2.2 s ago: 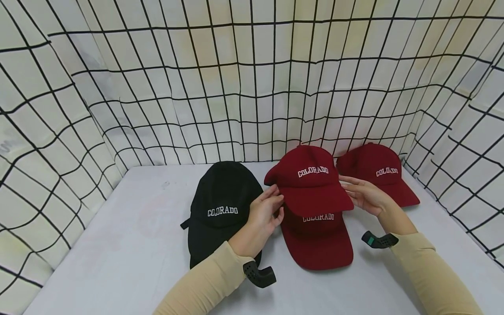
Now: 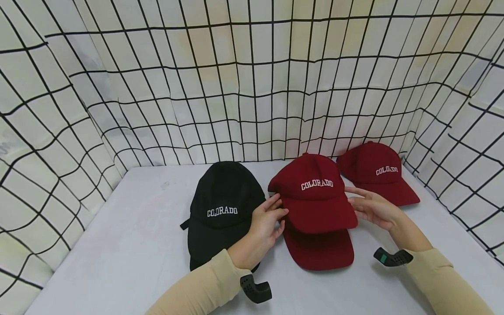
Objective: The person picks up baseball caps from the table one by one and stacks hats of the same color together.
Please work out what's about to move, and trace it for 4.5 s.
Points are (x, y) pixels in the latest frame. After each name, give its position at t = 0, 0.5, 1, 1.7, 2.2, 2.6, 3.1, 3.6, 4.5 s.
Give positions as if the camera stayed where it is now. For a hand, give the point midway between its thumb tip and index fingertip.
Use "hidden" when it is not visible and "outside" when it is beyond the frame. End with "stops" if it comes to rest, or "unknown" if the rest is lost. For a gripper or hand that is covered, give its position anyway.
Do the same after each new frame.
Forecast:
red Colorado baseball cap: (313, 192) (314, 199) (314, 206) stops
left hand: (273, 201) (274, 206) (273, 211) (274, 214) (274, 215) (275, 216) (275, 216) (275, 216) (293, 189)
right hand: (338, 192) (337, 199) (337, 205) (335, 212) (335, 214) (335, 215) (334, 216) (338, 215) (373, 183)

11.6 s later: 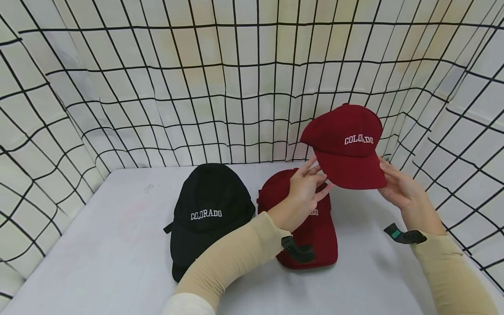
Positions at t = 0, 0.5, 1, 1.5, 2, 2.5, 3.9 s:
red Colorado baseball cap: (347, 146) (332, 147) (319, 149) (309, 152) (301, 156) (294, 160) (293, 173)
left hand: (310, 164) (296, 165) (282, 167) (273, 170) (263, 175) (256, 180) (255, 192)

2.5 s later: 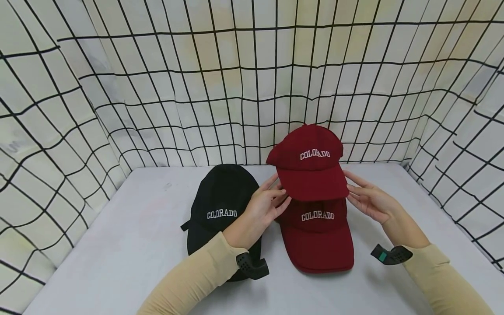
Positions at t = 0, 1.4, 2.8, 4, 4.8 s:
red Colorado baseball cap: (310, 162) (309, 175) (313, 189) (313, 202) (315, 210)
left hand: (271, 181) (270, 193) (271, 204) (275, 222) (279, 231)
right hand: (335, 179) (335, 188) (338, 202) (336, 206) (336, 217)

